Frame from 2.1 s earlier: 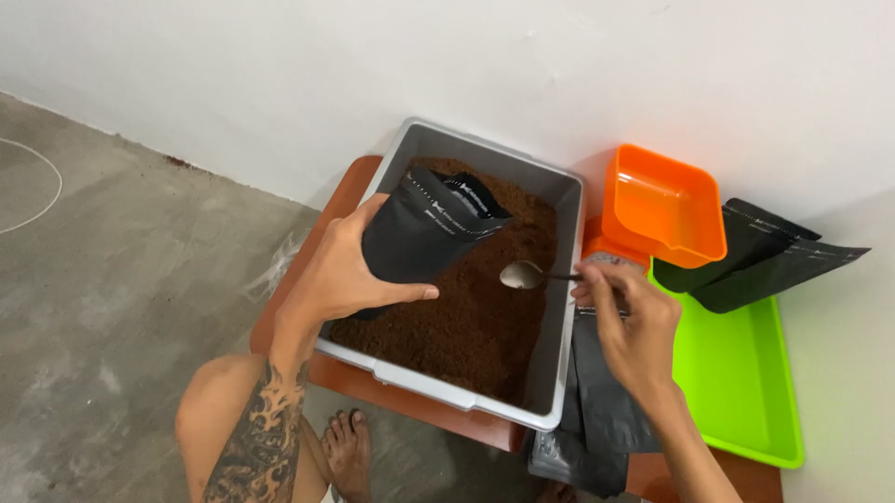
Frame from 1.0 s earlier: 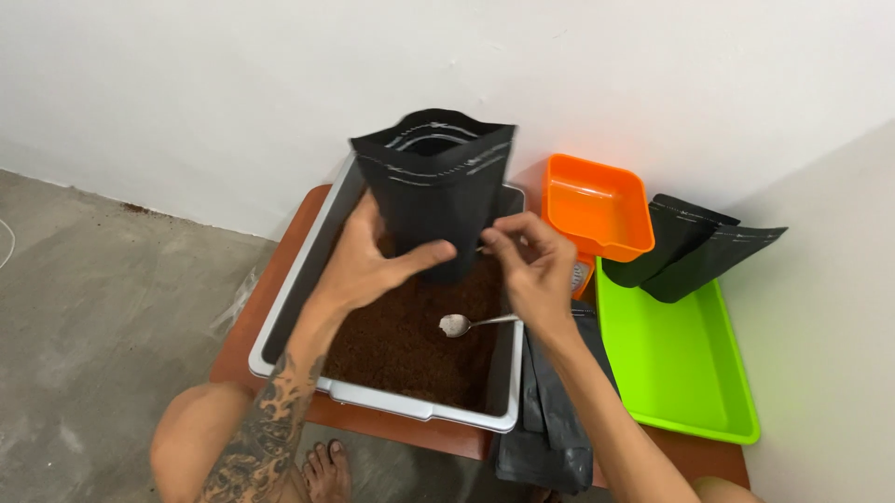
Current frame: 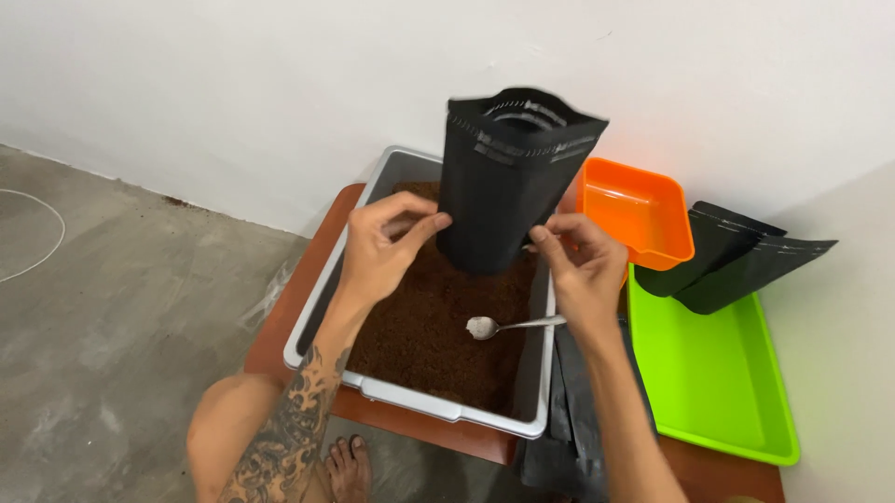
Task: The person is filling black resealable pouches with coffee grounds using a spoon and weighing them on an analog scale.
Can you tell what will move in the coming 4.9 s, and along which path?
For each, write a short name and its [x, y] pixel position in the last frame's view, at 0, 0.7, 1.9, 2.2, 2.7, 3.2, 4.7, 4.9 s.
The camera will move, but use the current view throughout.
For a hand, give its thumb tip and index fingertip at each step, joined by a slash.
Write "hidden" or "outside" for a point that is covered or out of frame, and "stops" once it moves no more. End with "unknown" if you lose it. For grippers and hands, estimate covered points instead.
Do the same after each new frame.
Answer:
black resealable pouch with coffee grounds: [506, 182] [687, 147] [673, 166] [673, 166] [673, 166] [676, 163] [422, 254] [424, 262]
metal spoon: [513, 326] [513, 326] [513, 326] [513, 326] [513, 326] [513, 326] [517, 298] [535, 275]
left hand: [450, 217]/[447, 213] [622, 168]/[622, 166] [561, 139]/[559, 129] [504, 155]/[538, 133] [562, 159]/[561, 159] [642, 204]/[628, 156] [422, 329]/[431, 246] [414, 330]/[425, 258]
right hand: [535, 229]/[535, 228] [695, 189]/[694, 187] [803, 215]/[770, 216] [793, 273]/[791, 225] [746, 276]/[745, 271] [698, 198]/[700, 182] [545, 287]/[535, 291] [554, 262]/[543, 267]

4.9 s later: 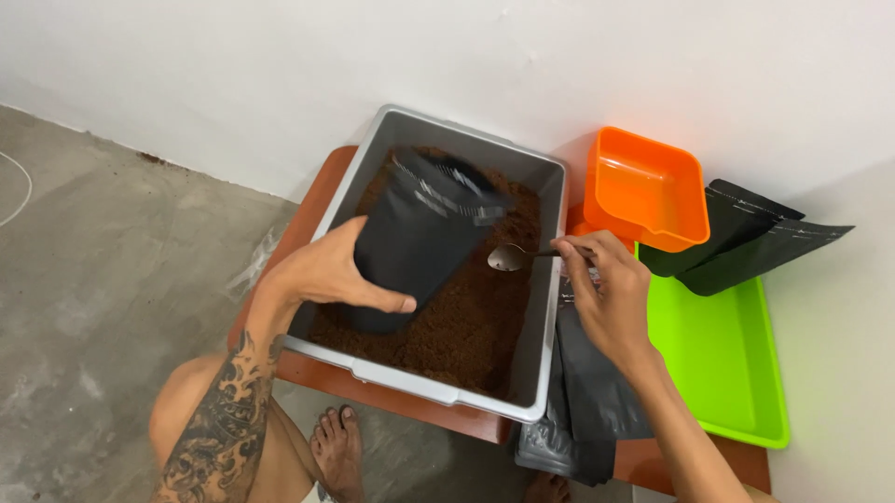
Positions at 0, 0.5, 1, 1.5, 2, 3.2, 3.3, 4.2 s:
black resealable pouch with coffee grounds: [422, 240] [437, 267] [434, 266] [424, 259] [397, 218] [493, 216] [499, 214] [522, 200]
metal spoon: [540, 254] [582, 228] [580, 229] [621, 215] [545, 255] [523, 291] stops
left hand: [410, 314]/[422, 235] [410, 329]/[423, 290] [408, 322]/[420, 286] [399, 318]/[414, 279] [389, 284]/[393, 237] [490, 299]/[505, 211] [499, 295]/[511, 206] [469, 224]/[469, 232]
right hand: [564, 243]/[551, 248] [648, 213]/[620, 234] [627, 204]/[612, 211] [685, 190]/[667, 202] [583, 242]/[569, 245] [525, 262]/[523, 252] [528, 251]/[531, 254] [554, 234]/[558, 238]

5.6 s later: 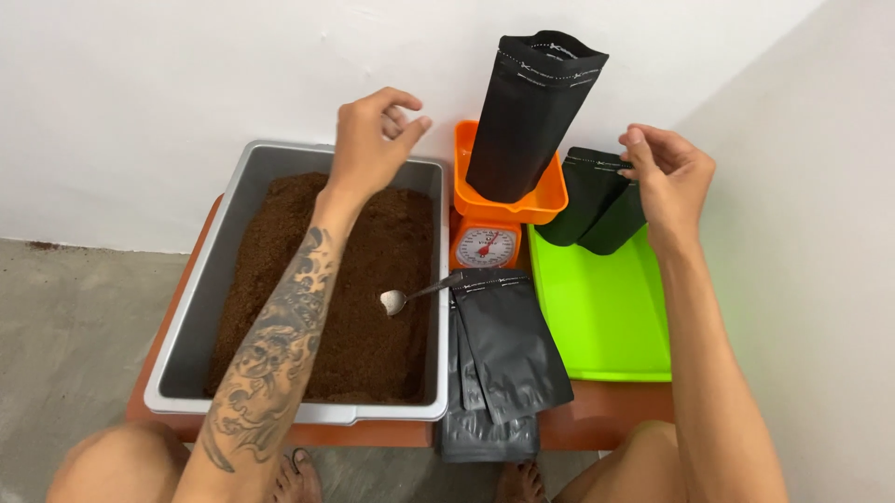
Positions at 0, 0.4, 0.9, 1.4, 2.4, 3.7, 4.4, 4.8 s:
black resealable pouch with coffee grounds: [529, 119] [529, 119] [532, 119] [540, 92] [414, 240] [423, 206] [404, 241] [403, 261]
left hand: [426, 123]/[419, 108] [403, 140]/[397, 134] [497, 151]/[489, 119] [497, 117]/[483, 93] [386, 337]/[354, 191] [404, 326]/[384, 238] [395, 284]/[381, 243] [399, 294]/[384, 256]
right hand: [628, 131]/[631, 127] [645, 162]/[640, 163] [554, 143]/[555, 125] [577, 112]/[574, 117] [392, 326]/[396, 272] [415, 275]/[425, 250] [405, 280]/[414, 255] [453, 242]/[456, 216]

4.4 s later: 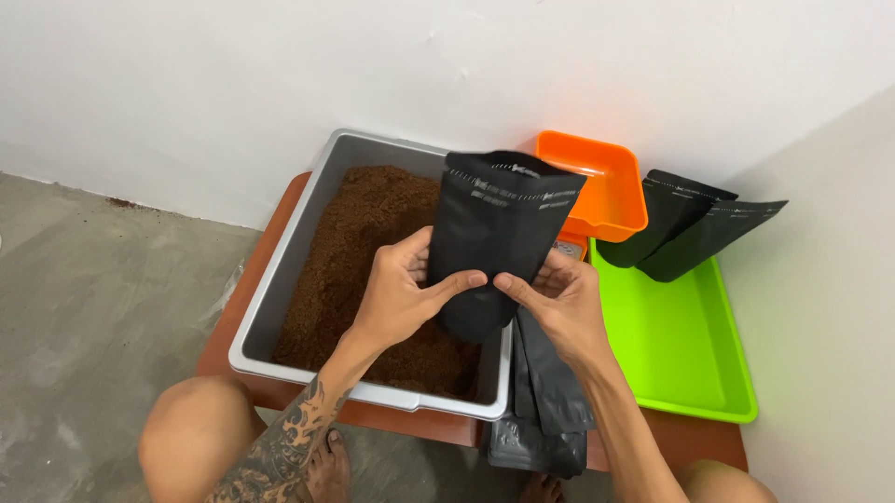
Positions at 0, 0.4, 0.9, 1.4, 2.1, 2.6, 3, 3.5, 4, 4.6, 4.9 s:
black resealable pouch with coffee grounds: [494, 240] [490, 259] [495, 269] [485, 279] [477, 293] [487, 285] [488, 295] [485, 304] [480, 285] stops
left hand: [488, 280]/[474, 239] [488, 290]/[475, 252] [486, 243]/[482, 233] [494, 259]/[488, 236] [498, 263]/[467, 223] [475, 256]/[456, 212] [485, 267]/[478, 223] [493, 275]/[487, 216] [471, 253]/[457, 218] [482, 252]/[450, 216] [488, 258]/[458, 211]
right hand: [488, 279]/[498, 255] [542, 248]/[546, 224] [551, 246]/[556, 242] [540, 261]/[551, 253] [513, 273]/[522, 261] [524, 268]/[531, 261] [514, 269]/[522, 267] [505, 273]/[510, 273] [537, 256]/[531, 231] [534, 261]/[539, 253] [525, 265]/[536, 258]

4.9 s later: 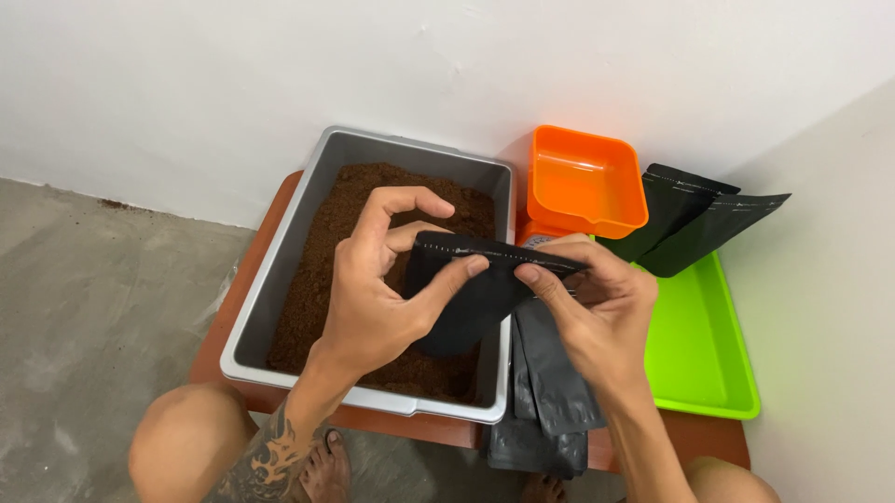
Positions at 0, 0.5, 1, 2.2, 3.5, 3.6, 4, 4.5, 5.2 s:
black resealable pouch with coffee grounds: [475, 293] [481, 306] [533, 305] [762, 314] [746, 259] [747, 255] [750, 258] [742, 255] [735, 253]
left hand: [480, 263]/[447, 215] [482, 268]/[452, 214] [476, 255]/[420, 202] [718, 283]/[721, 279] [679, 280]/[667, 259] [679, 281]/[667, 260] [665, 282]/[646, 247] [673, 301]/[654, 253] [672, 302]/[667, 255]
right hand: [519, 267]/[531, 260] [519, 271]/[528, 272] [549, 268]/[565, 267] [779, 299]/[762, 300] [703, 281]/[748, 262] [700, 278]/[746, 257] [677, 285]/[752, 262] [679, 285]/[740, 260] [670, 284]/[726, 267]

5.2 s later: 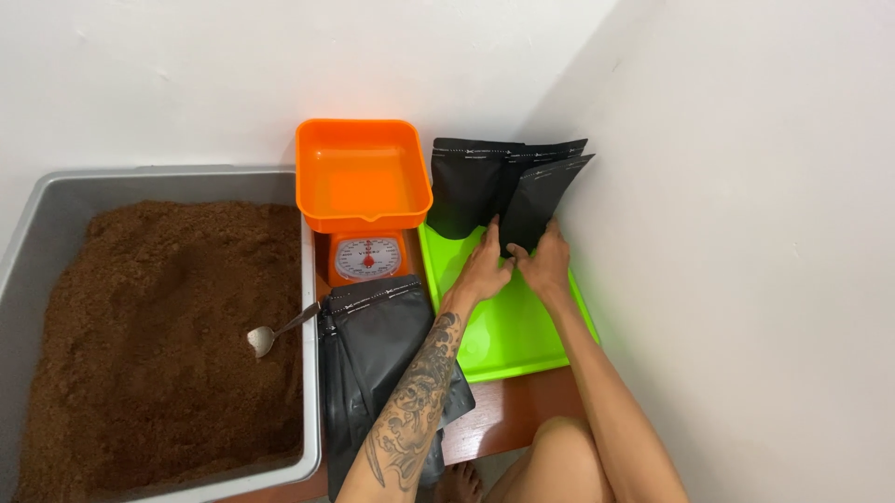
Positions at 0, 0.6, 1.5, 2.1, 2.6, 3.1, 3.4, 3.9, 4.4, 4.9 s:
empty black resealable pouch: [389, 347] [389, 347] [405, 362] [442, 355] [95, 267] [50, 285] [108, 276] [126, 274] [166, 283] [61, 345]
left hand: [510, 263]/[497, 217] [492, 284]/[483, 238] [189, 355]/[202, 335] [179, 357]/[196, 337] [6, 344]/[34, 301] outside/[20, 308] [94, 355]/[87, 316] [101, 356]/[102, 319] [160, 358]/[135, 330] [173, 400]/[80, 250]
right hand: [508, 244]/[552, 214] [513, 259]/[555, 245] [404, 334]/[447, 319] [459, 323]/[466, 290] [190, 312]/[154, 277] [96, 407]/[64, 308] [203, 301]/[190, 297] [216, 300]/[211, 300] [216, 308]/[205, 316] [178, 325]/[155, 327]

